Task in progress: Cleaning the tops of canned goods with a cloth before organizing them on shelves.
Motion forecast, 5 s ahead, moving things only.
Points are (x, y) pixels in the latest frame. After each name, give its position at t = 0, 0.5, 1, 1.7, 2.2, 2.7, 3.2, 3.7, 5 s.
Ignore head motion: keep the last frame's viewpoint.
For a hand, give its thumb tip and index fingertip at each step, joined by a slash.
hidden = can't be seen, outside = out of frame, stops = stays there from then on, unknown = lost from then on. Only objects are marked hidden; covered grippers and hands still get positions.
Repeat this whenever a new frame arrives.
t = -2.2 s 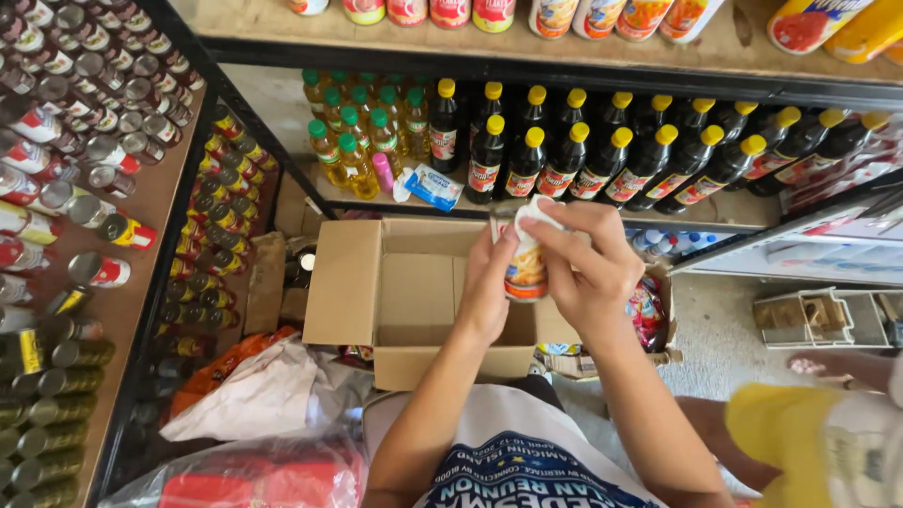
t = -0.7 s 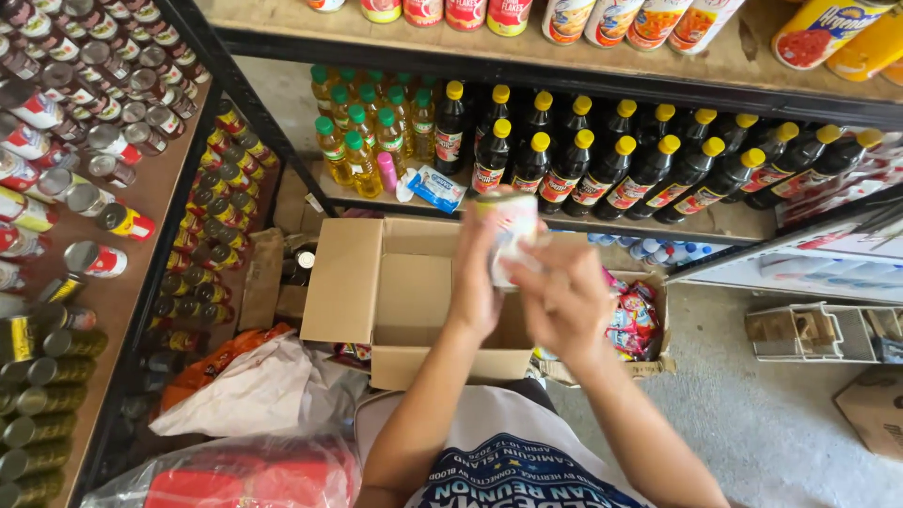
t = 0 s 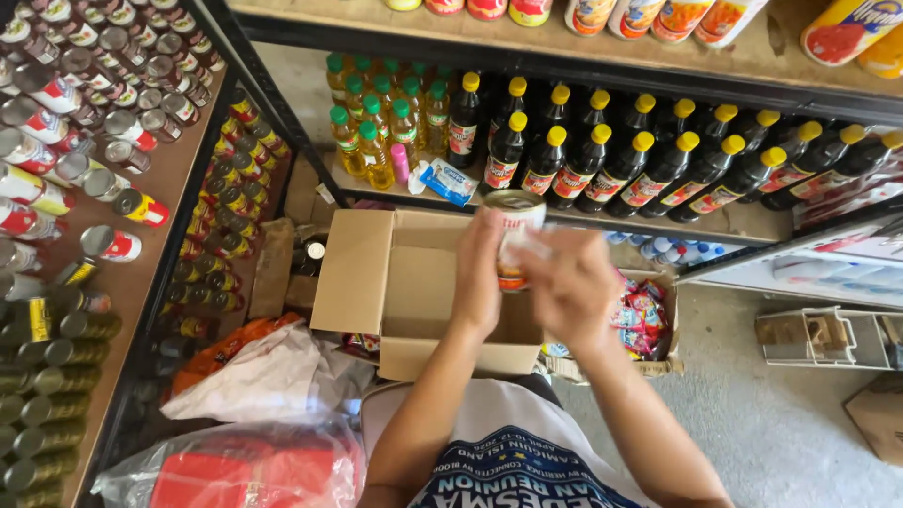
white and orange Century tuna can: (514, 237) (505, 253) (523, 257) (470, 231) (478, 233) (503, 250) (522, 269) (527, 270) (531, 263)
white wiping cloth: (525, 248) (514, 217) (540, 224) (486, 280) (491, 285) (536, 277) (538, 294) (549, 272) (545, 263)
left hand: (497, 220)/(516, 220) (496, 218)/(510, 208) (516, 228)/(527, 218) (462, 219)/(463, 197) (464, 215)/(472, 194) (541, 274)/(519, 219) (535, 258)/(538, 234) (555, 263)/(542, 235) (557, 258)/(552, 231)
right hand: (532, 260)/(511, 260) (519, 239)/(503, 238) (541, 239)/(523, 243) (498, 288)/(483, 291) (507, 288)/(489, 292) (544, 280)/(541, 281) (559, 286)/(550, 285) (565, 272)/(555, 267) (561, 260)/(556, 255)

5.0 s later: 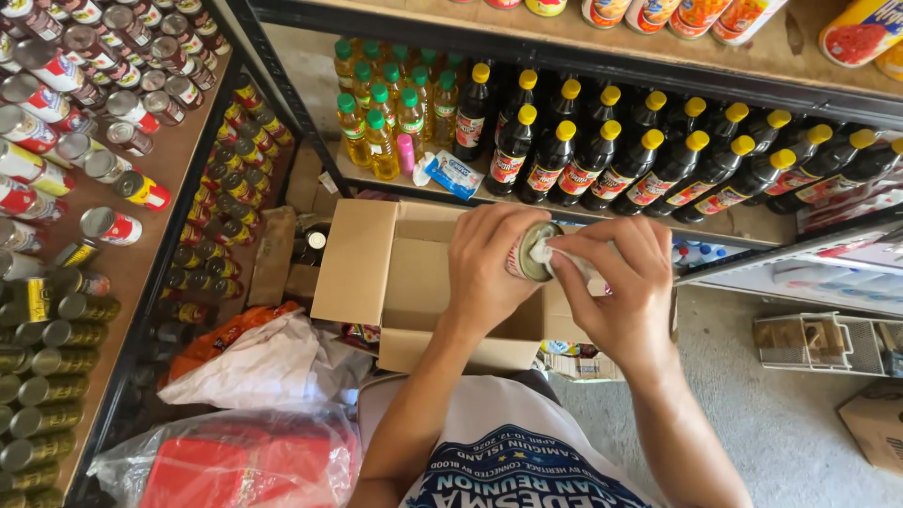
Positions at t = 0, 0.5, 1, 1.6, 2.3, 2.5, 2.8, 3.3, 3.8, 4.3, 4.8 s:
white and orange Century tuna can: (529, 251) (528, 257) (536, 264) (557, 272) (631, 229) (656, 225) (675, 236) (710, 269) (690, 271) (715, 276) (700, 277)
white wiping cloth: (543, 251) (539, 261) (554, 267) (582, 258) (659, 231) (690, 228) (710, 239) (745, 284) (749, 321) (745, 335) (770, 306)
left hand: (556, 246)/(551, 218) (559, 255)/(548, 224) (566, 272)/(559, 234) (576, 279)/(579, 239) (656, 238)/(666, 200) (679, 233)/(694, 196) (691, 239)/(716, 204) (734, 280)/(743, 241) (704, 266)/(662, 230) (695, 253)/(707, 258) (710, 256)/(698, 235)
right hand: (559, 248)/(555, 243) (552, 256)/(549, 254) (561, 265)/(560, 259) (584, 254)/(586, 248) (659, 228)/(663, 221) (693, 225)/(690, 220) (715, 236)/(718, 230) (755, 281)/(754, 268) (764, 330)/(754, 331) (770, 367)/(744, 360) (783, 364)/(769, 334)

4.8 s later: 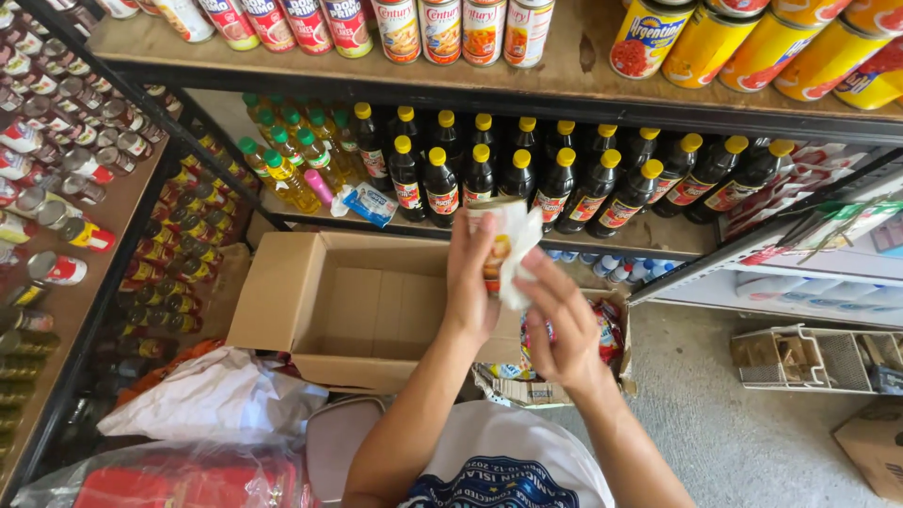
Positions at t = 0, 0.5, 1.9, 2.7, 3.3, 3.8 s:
white and orange Century tuna can: (495, 246) (516, 268) (512, 276) (498, 246) (479, 244) (487, 244)
white wiping cloth: (519, 254) (542, 227) (538, 236) (534, 253) (511, 264) (505, 264)
left hand: (488, 222)/(497, 210) (494, 241)/(502, 233) (492, 241)/(519, 224) (479, 237)/(494, 239) (465, 234)/(473, 234) (469, 239)/(478, 239)
right hand: (539, 306)/(519, 279) (541, 323)/(530, 255) (537, 314)/(533, 257) (536, 276)/(523, 276) (518, 277)/(504, 284) (519, 271)/(504, 281)

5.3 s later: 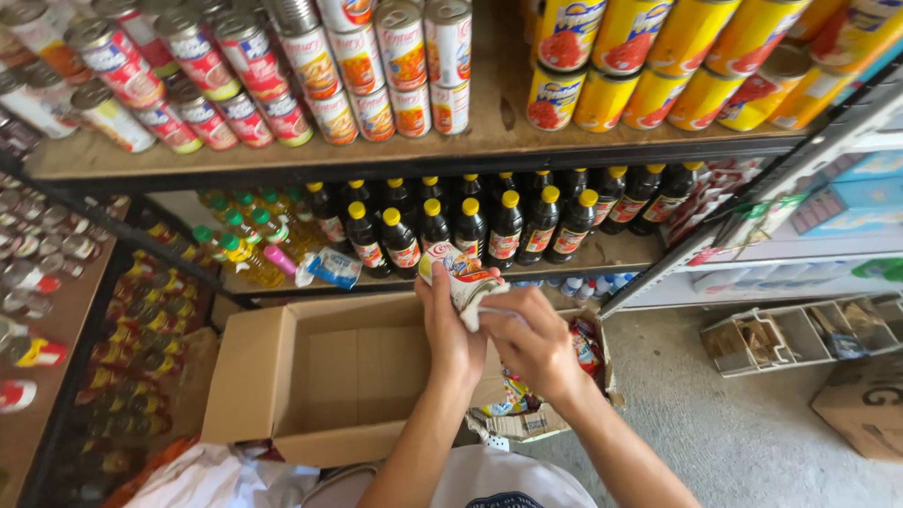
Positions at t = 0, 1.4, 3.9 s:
white and orange Century tuna can: (457, 275) (401, 239) outside
white wiping cloth: (481, 302) (430, 291) hidden
left hand: (436, 269)/(437, 264) (397, 228)/(394, 203) (70, 109)/(85, 115)
right hand: (491, 313)/(480, 322) (425, 286)/(432, 269) outside

